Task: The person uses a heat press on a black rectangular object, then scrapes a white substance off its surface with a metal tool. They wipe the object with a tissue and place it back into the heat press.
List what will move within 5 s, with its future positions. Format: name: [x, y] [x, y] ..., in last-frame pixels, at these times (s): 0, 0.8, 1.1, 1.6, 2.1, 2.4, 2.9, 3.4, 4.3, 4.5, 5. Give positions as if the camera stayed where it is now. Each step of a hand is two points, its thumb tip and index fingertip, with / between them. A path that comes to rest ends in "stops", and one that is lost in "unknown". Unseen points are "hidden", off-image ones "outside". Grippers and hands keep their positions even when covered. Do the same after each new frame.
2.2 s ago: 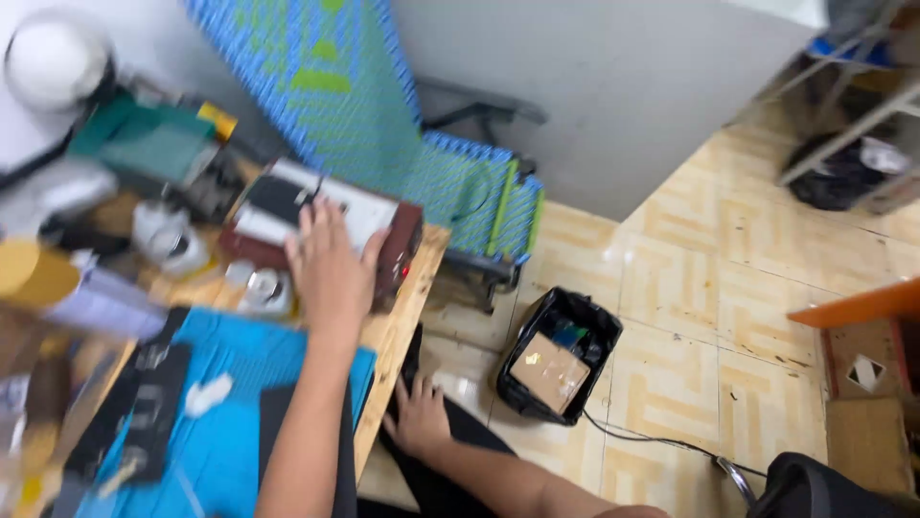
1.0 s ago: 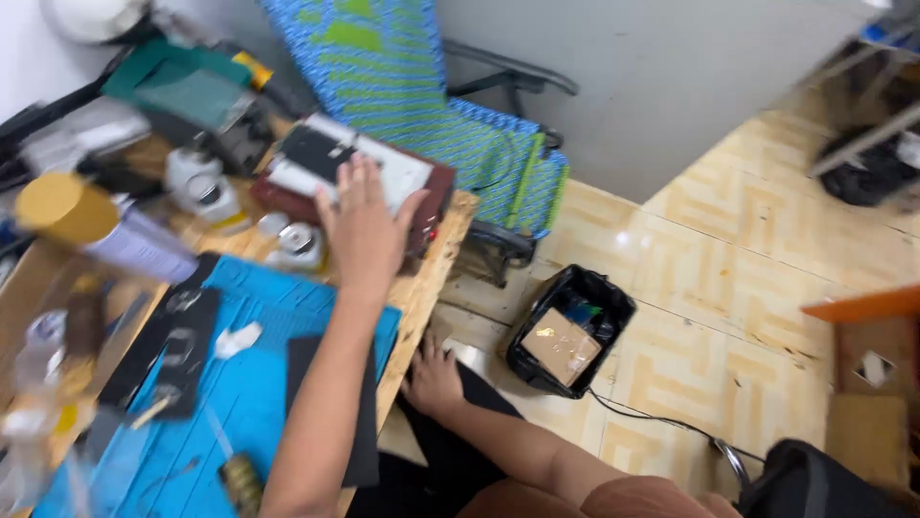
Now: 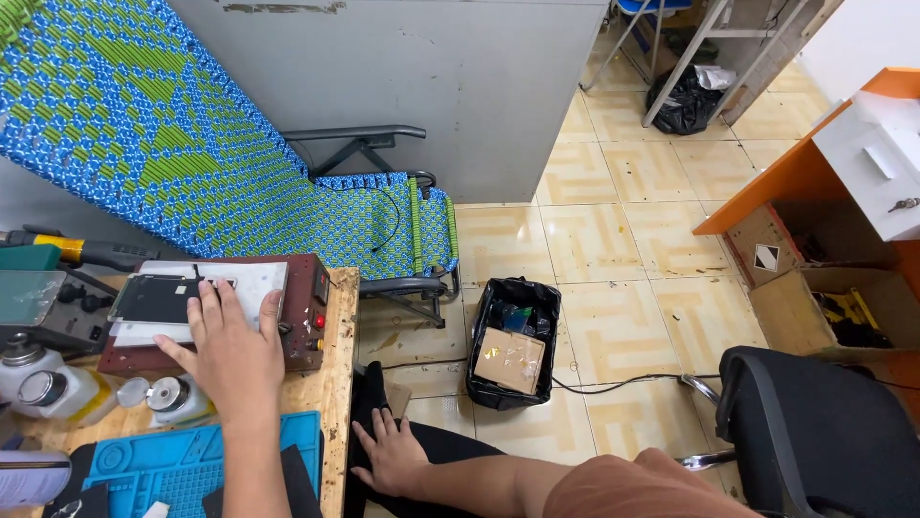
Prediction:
left hand: [270, 295]/[219, 282] [270, 297]/[218, 284] [271, 296]/[217, 284] [270, 297]/[215, 285] [268, 299]/[214, 286] [269, 298]/[212, 284] [269, 295]/[207, 285] [262, 297]/[203, 294] [268, 305]/[196, 296] [286, 292]/[202, 285] outside
right hand: [350, 469]/[354, 422] [350, 471]/[354, 424] [350, 471]/[353, 424] [348, 472]/[351, 424] [347, 472]/[351, 424] [348, 472]/[351, 425] [346, 471]/[350, 424] [345, 481]/[353, 442] [369, 479]/[360, 446] [371, 501]/[356, 475] [355, 480]/[359, 440]

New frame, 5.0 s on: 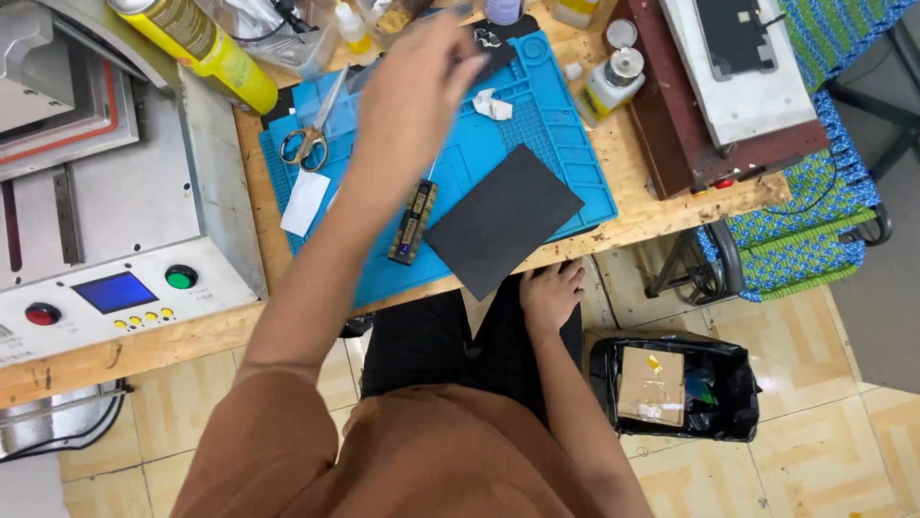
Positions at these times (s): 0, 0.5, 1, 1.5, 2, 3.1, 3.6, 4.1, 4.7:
small thin black flex cable: [373, 142] [378, 142] [373, 149] [582, 192] [558, 184] [549, 174] stops
left hand: [485, 67]/[473, 71] [392, 153]/[385, 148] [399, 125]/[391, 126] [587, 196]/[596, 172] [564, 178]/[566, 167] [553, 166]/[555, 168] stops
right hand: [534, 265]/[563, 257] [540, 262]/[574, 253] [537, 261]/[570, 253] [542, 263]/[573, 254] [539, 265]/[562, 260] [696, 63]/[715, 20] [690, 69]/[710, 28] stops

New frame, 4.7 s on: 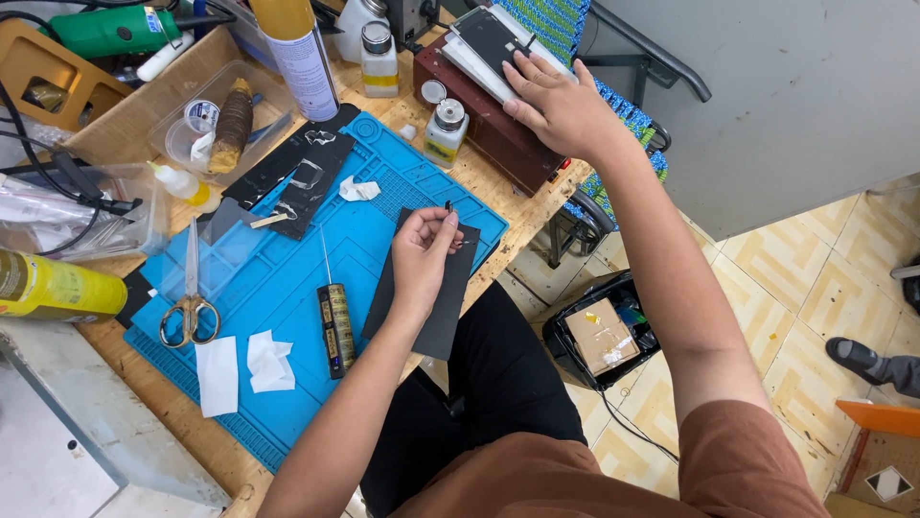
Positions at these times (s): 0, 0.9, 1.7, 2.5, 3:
right hand: [509, 104]/[504, 66] [511, 104]/[504, 65] [510, 105]/[503, 65] [509, 107]/[505, 64] [524, 91]/[522, 41]

